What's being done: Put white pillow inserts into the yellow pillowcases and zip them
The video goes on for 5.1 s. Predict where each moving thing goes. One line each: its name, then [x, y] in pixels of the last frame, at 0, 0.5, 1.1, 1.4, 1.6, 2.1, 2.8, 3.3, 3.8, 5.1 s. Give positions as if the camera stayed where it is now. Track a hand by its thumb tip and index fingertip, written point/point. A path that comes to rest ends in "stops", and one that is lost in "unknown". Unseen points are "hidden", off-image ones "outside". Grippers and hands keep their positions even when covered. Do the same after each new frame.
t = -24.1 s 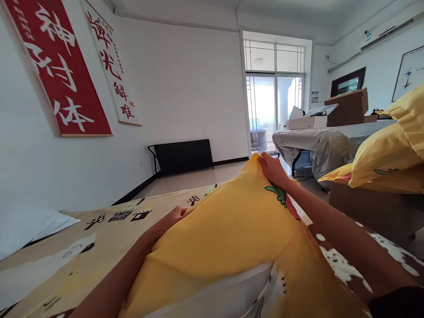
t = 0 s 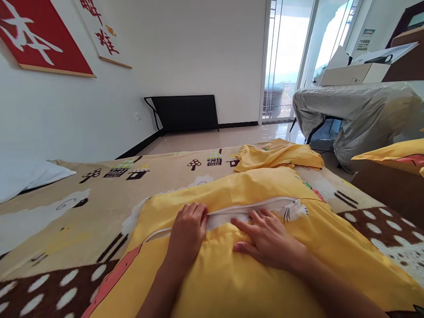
yellow pillowcase with white pillow insert: [238, 247] [239, 245] [244, 242] [244, 243] [244, 243] [263, 238] [261, 233] [260, 232] [258, 232] [259, 236]
left hand: [205, 215]/[207, 217] [199, 222]/[199, 229] [202, 247]/[196, 265] [201, 249]/[193, 268] [200, 249]/[191, 269] [222, 232]/[231, 220] [304, 222]/[306, 224] [305, 202]/[302, 208] [301, 202]/[297, 205] [301, 201]/[295, 198]
right hand: [233, 247]/[232, 221] [233, 245]/[231, 221] [277, 210]/[277, 210] [292, 200]/[285, 202] [303, 202]/[302, 207] [314, 206]/[315, 210] [309, 208]/[317, 213] [302, 202]/[312, 208] [303, 199]/[313, 207] [305, 200]/[304, 202]

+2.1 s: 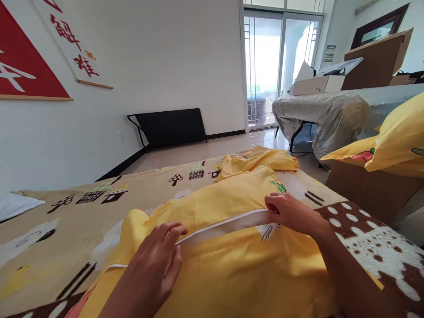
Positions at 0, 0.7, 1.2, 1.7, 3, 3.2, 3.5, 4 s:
left hand: [179, 248]/[190, 235] [264, 227]/[268, 229] [267, 208]/[266, 214] [265, 208]/[263, 211] [263, 207]/[261, 204] unknown
right hand: [275, 210]/[276, 214] [273, 213]/[279, 217] [265, 208]/[275, 212] [267, 205]/[276, 212] [269, 206]/[269, 207] [269, 204]/[271, 205] [270, 204]/[270, 205] [252, 209]/[251, 211]

